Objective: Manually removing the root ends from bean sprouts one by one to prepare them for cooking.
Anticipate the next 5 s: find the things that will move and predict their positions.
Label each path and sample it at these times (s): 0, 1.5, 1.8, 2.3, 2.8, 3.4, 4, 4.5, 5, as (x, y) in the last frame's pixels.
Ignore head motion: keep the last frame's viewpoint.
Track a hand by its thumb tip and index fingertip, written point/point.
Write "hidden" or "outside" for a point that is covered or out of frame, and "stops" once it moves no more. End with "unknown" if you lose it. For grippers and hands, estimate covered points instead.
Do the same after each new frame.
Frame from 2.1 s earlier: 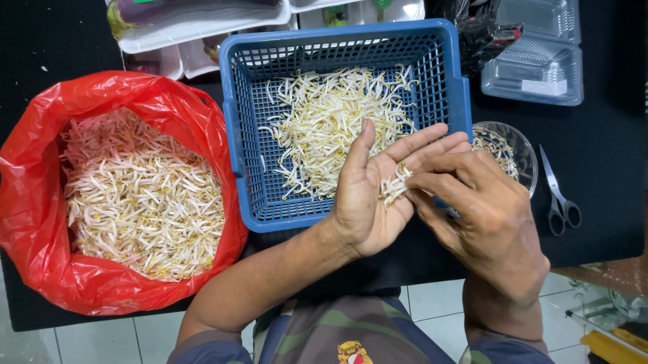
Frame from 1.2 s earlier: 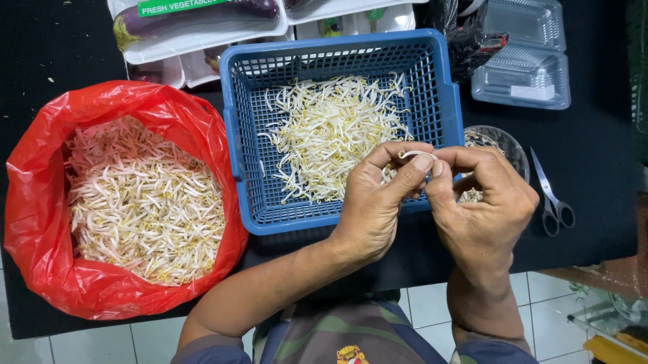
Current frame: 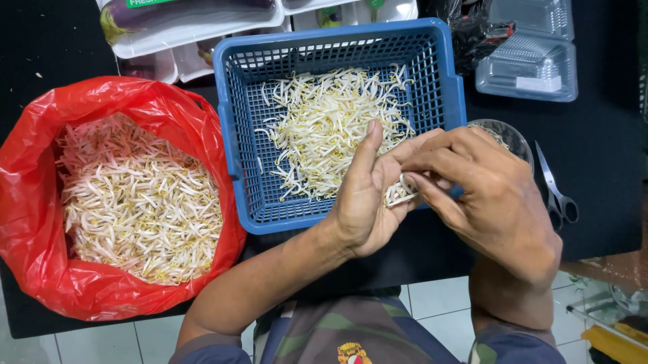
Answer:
small handful of bean sprouts: (399, 192) (395, 174) (385, 183) (389, 181) stops
single bean sprout: hidden hidden hidden hidden (421, 158) (421, 138) (428, 151) (414, 145) hidden
left hand: (373, 122)/(448, 134) (433, 159)/(434, 166) (365, 123)/(425, 142) (346, 116)/(428, 118) (391, 136)/(427, 135) (413, 146)/(424, 144) (433, 159)/(432, 149) (424, 155)/(419, 156) (352, 113)/(435, 120)
right hand: (407, 174)/(419, 167) (446, 149)/(453, 166) (525, 178)/(511, 185) (407, 203)/(415, 188) (428, 162)/(430, 151) (424, 160)/(447, 145) (436, 145)/(443, 149) (440, 154)/(434, 163) (515, 152)/(513, 150)

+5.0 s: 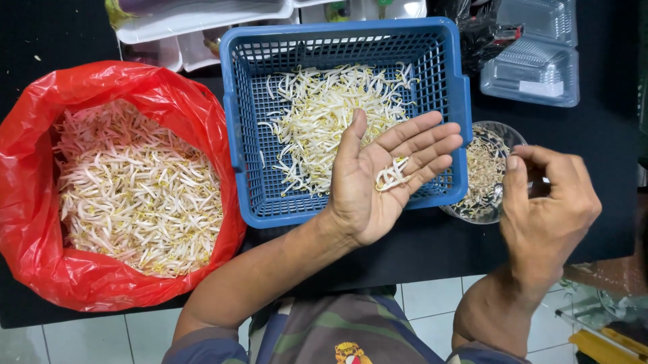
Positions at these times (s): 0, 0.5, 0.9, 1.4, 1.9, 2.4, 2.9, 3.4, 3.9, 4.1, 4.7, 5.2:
left hand: (359, 108)/(441, 119) (357, 104)/(437, 111) (368, 111)/(438, 118) (399, 140)/(435, 143) (437, 161)/(439, 160) (386, 123)/(419, 139) (370, 112)/(452, 124) (374, 120)/(439, 127) (431, 153)/(434, 155) (434, 158)/(437, 164) (404, 132)/(421, 149) (367, 116)/(448, 125)
right hand: (519, 154)/(517, 152) (444, 181)/(443, 170) (416, 180)/(420, 176) (446, 167)/(451, 175) (447, 161)/(451, 165) (495, 161)/(487, 171) (434, 188)/(445, 173) (418, 175)/(414, 175) (446, 150)/(449, 150) (450, 152)/(450, 162) (514, 167)/(511, 181) (505, 178)/(503, 174)

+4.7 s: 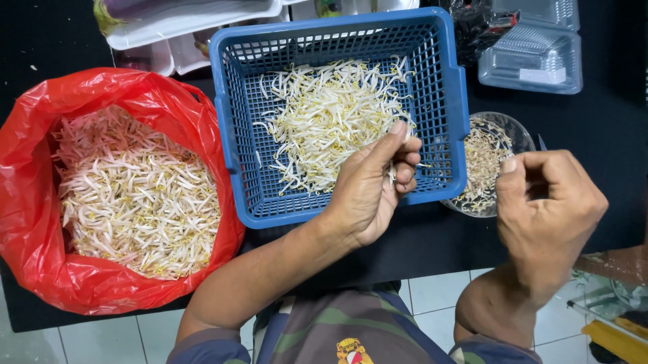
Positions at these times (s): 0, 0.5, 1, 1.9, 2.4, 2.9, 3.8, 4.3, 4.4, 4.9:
single bean sprout: hidden hidden hidden (444, 164) (437, 147) (432, 149) hidden hidden hidden hidden
left hand: (399, 125)/(418, 142) (360, 110)/(444, 116) (360, 113)/(442, 101) (399, 135)/(435, 130) (425, 148)/(429, 146) (424, 147)/(428, 142) (343, 103)/(434, 102) (357, 108)/(448, 112) (357, 109)/(450, 112) (439, 155)/(444, 161)
right hand: (515, 157)/(512, 172) (505, 169)/(503, 165) (402, 183)/(414, 146) (455, 155)/(452, 147) (439, 157)/(444, 138) (442, 151)/(442, 156) (514, 157)/(518, 150) (414, 183)/(401, 177) (414, 184)/(406, 176) (462, 153)/(466, 152)

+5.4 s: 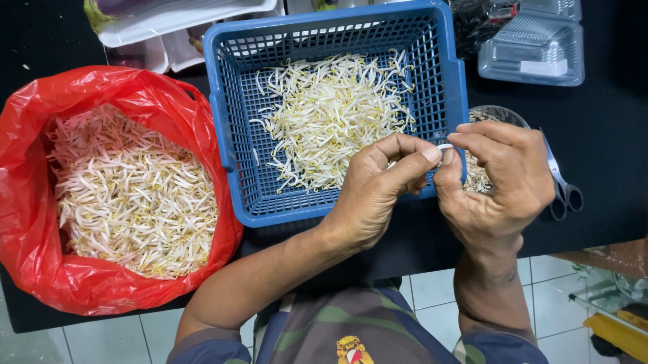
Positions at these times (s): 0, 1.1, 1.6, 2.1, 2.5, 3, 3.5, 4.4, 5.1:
small handful of bean sprouts: hidden (401, 184) (393, 191) (396, 181) (394, 179) (391, 176) (388, 174) (411, 142) (396, 139)
single bean sprout: hidden hidden hidden hidden (436, 149) (422, 147) hidden hidden hidden
left hand: (434, 152)/(435, 160) (355, 112)/(446, 116) (353, 113)/(440, 116) (356, 112)/(433, 115) (435, 154)/(438, 146) (434, 153)/(436, 157) (349, 107)/(423, 103) (427, 142)/(430, 138) (433, 140)/(421, 153)
right hand: (449, 142)/(453, 137) (420, 186)/(420, 168) (398, 184)/(393, 169) (411, 186)/(414, 177) (455, 151)/(455, 151) (456, 155)/(454, 161) (446, 190)/(450, 178) (439, 137)/(445, 135) (519, 151)/(506, 161)

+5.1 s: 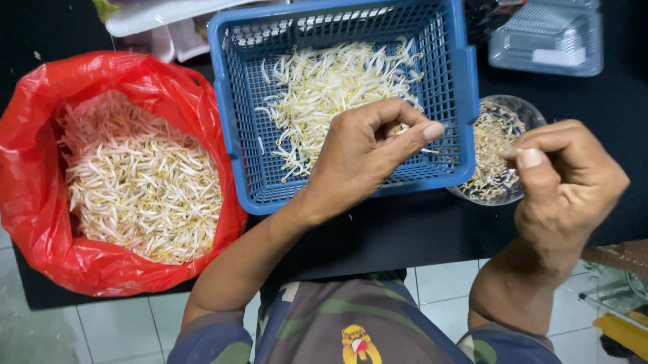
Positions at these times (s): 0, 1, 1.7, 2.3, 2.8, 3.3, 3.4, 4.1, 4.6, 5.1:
handful of bean sprouts: hidden hidden hidden hidden (106, 160) (136, 173) (135, 171) (147, 169) (155, 173) (210, 146)
left hand: (437, 130)/(425, 143) (495, 224)/(539, 205) (218, 202)/(229, 165) (191, 169)/(153, 133) (108, 160)/(93, 143) (94, 157)/(96, 154) (94, 156)/(90, 149) (107, 156)/(97, 121) (127, 152)/(123, 121) (184, 113)/(185, 72)
right hand: (527, 142)/(513, 153) (390, 242)/(396, 242) (456, 184)/(458, 170) (477, 174)/(473, 139) (494, 135)/(488, 105) (433, 155)/(424, 124) (431, 151)/(423, 125) (411, 152)/(406, 121) (431, 155)/(420, 116) (338, 179)/(329, 146)

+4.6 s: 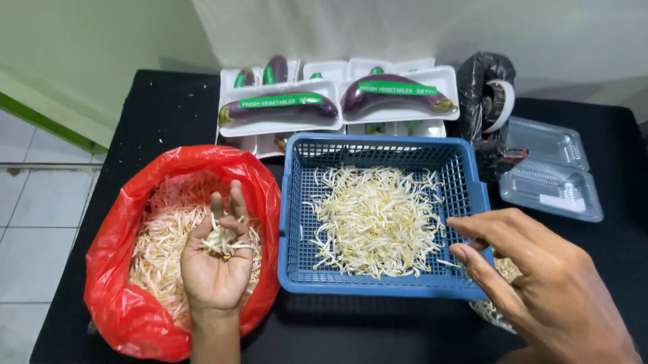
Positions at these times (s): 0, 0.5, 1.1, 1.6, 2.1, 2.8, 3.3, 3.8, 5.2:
handful of bean sprouts: (223, 241) (282, 224) (363, 225) (371, 232) (377, 242) (384, 257) (379, 245) (392, 246) (382, 241)
left hand: (211, 220)/(216, 197) (271, 198)/(282, 172) (358, 200)/(378, 173) (373, 198)/(391, 190) (418, 233)/(419, 248) (396, 213)/(399, 215) (376, 202)/(408, 207) (390, 210)/(426, 202) (417, 230)/(415, 226)
right hand: (460, 257)/(450, 226) (383, 264)/(379, 236) (383, 233)/(380, 217) (423, 222)/(415, 212) (422, 216)/(414, 203) (403, 218)/(408, 214) (464, 220)/(465, 228) (467, 273)/(462, 262) (419, 230)/(422, 239)

